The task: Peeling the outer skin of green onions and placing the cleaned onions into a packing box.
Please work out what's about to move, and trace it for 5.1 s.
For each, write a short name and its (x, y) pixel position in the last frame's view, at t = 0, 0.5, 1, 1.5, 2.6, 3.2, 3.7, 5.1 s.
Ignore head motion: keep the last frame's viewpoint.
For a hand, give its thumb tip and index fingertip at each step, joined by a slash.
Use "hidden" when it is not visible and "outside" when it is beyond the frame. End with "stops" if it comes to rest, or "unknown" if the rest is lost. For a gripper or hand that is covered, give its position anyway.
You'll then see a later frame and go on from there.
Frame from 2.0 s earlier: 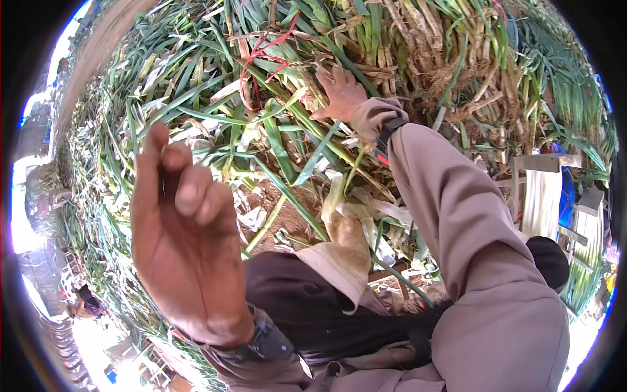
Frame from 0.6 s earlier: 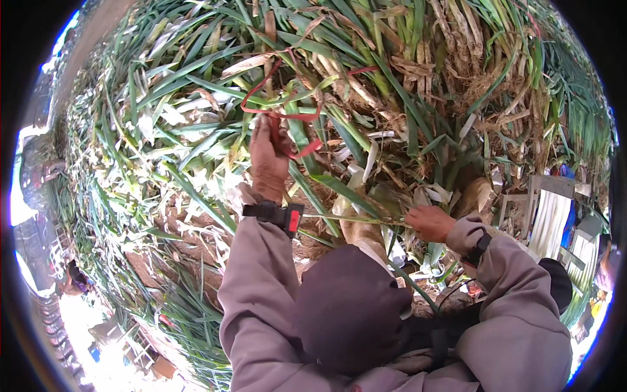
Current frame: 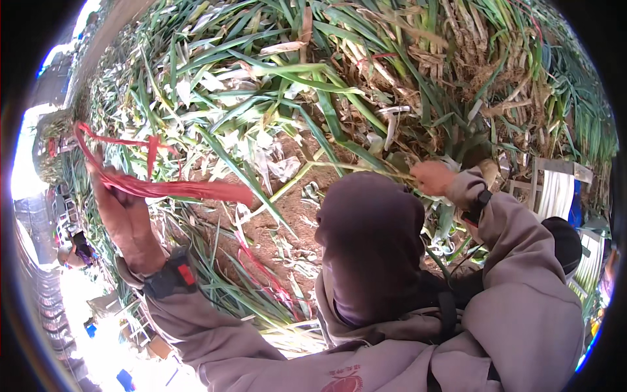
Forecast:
red plastic string: (137, 183) (243, 262) (234, 238) stops
red plastic string: (384, 56) hidden hidden hidden hidden hidden (390, 46) (363, 60)
bunch of loose onion leaves: (338, 86) (338, 86) (336, 89) (340, 135) (224, 55) (267, 88) stops
left hand: (90, 169)/(102, 154) (234, 279)/(234, 283) (288, 204)/(286, 202) (365, 144)/(364, 146) (203, 73)/(205, 66) (318, 104)/(317, 107) (362, 63)/(360, 52) (352, 74)/(353, 72)
right hand: (420, 182)/(416, 175) (400, 90)/(400, 79) (373, 127)/(375, 99) (381, 168)/(385, 158) (264, 70)/(264, 44) (401, 72)/(413, 65) (420, 168)/(419, 171) (382, 65)/(385, 66)

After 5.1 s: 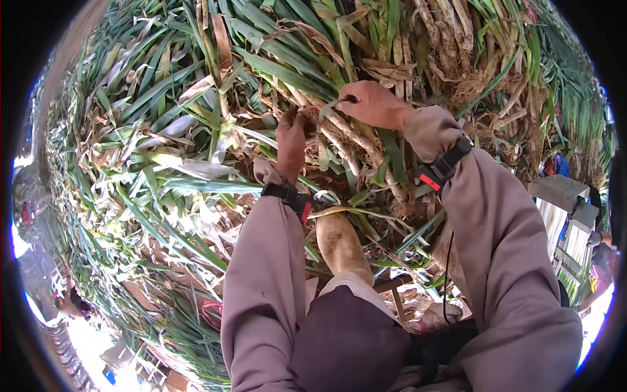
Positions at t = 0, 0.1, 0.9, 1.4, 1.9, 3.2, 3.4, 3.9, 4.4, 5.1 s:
red plastic string: (308, 108) (311, 107) (318, 109) (327, 147) (347, 166) (525, 390) (518, 389) hidden (530, 356) (557, 342)
left hand: (301, 114)/(303, 108) (305, 118)/(301, 106) (309, 130)/(306, 110) (313, 154)/(313, 147) (344, 184)/(346, 167) unknown
right hand: (338, 106)/(343, 102) (339, 105)/(343, 103) (336, 116)/(342, 106) (350, 170)/(356, 162) (368, 200)/(371, 193) outside (559, 335)/(551, 320) unknown

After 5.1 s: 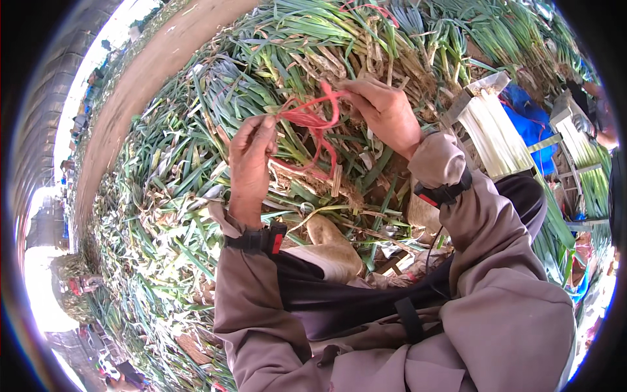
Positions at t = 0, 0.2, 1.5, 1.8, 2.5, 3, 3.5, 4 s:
red plastic string: (309, 120) (301, 128) (261, 350) stops
large green onion: hidden hidden (308, 155) (289, 144) (345, 120) (287, 131) (258, 151) (235, 120)
left hand: (272, 122)/(277, 119) (269, 117)/(272, 113) (278, 388)/(270, 380) (195, 295)/(199, 293) (269, 111)/(291, 108) (227, 98)/(237, 86) (217, 122)/(217, 112) (193, 101)/(203, 92)
right hand: (349, 98)/(342, 87) (349, 137)/(342, 124) (332, 172)/(335, 162) (312, 162)/(323, 161) (412, 168)/(418, 181) (285, 124)/(293, 109) (306, 187)/(306, 184) (359, 175)/(357, 170)

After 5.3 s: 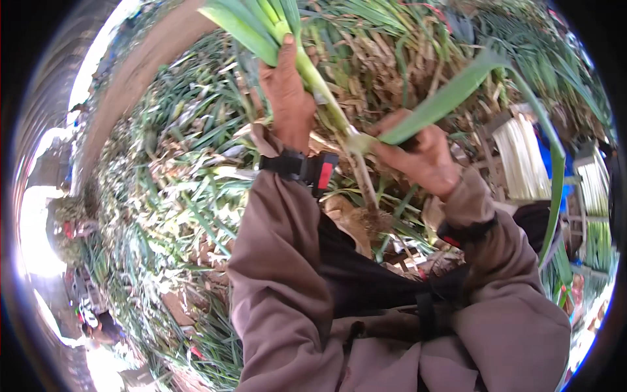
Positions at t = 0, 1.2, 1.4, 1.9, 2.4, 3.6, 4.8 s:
large green onion: (315, 83) (346, 89) (360, 106) (287, 84) (279, 102) (284, 99) (288, 95)
left hand: (290, 40)/(288, 37) (318, 49)/(321, 35) (322, 29)/(315, 14) (217, 28)/(224, 21) (203, 63)/(221, 56) (241, 93)/(222, 96) (204, 73)/(203, 75)
right hand: (376, 145)/(378, 134) (354, 77)/(349, 59) (382, 99)/(374, 82) (397, 167)/(394, 157) (388, 153)/(387, 147) (478, 156)/(478, 137) (410, 116)/(408, 98)

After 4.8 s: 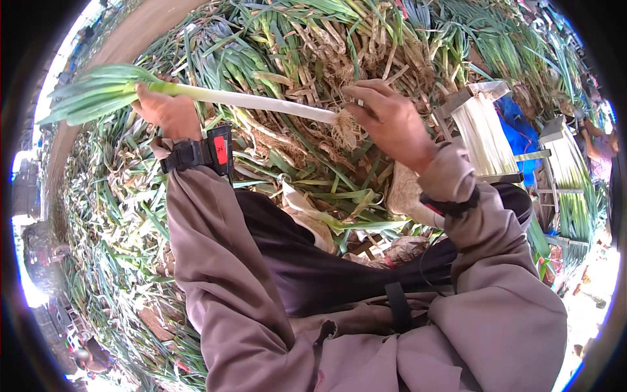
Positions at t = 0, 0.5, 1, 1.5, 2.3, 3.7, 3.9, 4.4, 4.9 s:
large green onion: (225, 98) (222, 94) (231, 93) (224, 98) (244, 58) (293, 101) (297, 107) (269, 106) (256, 100)
left hand: (141, 85)/(141, 87) (163, 77)/(151, 78) (137, 87)/(153, 75) (146, 84)/(158, 78) (175, 62)/(179, 57) (243, 27)/(268, 21) (240, 28)/(266, 20) (217, 40)/(214, 37) (188, 47)/(210, 40)
right hand: (350, 105)/(347, 86) (316, 120)/(316, 114) (414, 77)/(404, 76) (325, 143)/(327, 140) (381, 162)/(382, 160) (278, 64)/(278, 54) (272, 58)/(272, 48) (363, 10)/(361, 9) (294, 116)/(296, 103)

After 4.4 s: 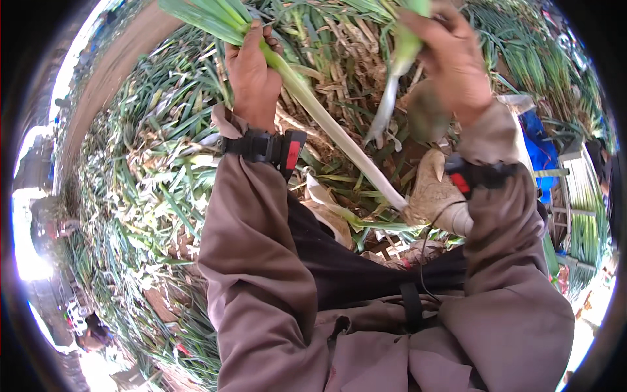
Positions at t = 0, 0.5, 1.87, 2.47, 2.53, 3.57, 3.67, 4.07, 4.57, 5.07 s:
large green onion: (304, 96) (292, 89) (279, 90) (251, 81) (234, 77) (580, 166) (587, 174) (544, 181) (533, 172) hidden
peeled strip of onion skin: hidden hidden (518, 216) (379, 204) stops
left hand: (256, 25)/(251, 21) (226, 28)/(248, 24) (208, 66)/(201, 66) (189, 76)/(166, 79) (192, 68)/(169, 70) (419, 85)/(421, 91) (432, 99)/(433, 105) (437, 120)/(436, 125) (444, 120)/(441, 125) (323, 14)/(333, 15)
right hand: (413, 11)/(410, 10) (330, 108)/(331, 96) (539, 180)/(551, 143) (382, 177)/(383, 167) (388, 196)/(385, 183) unknown

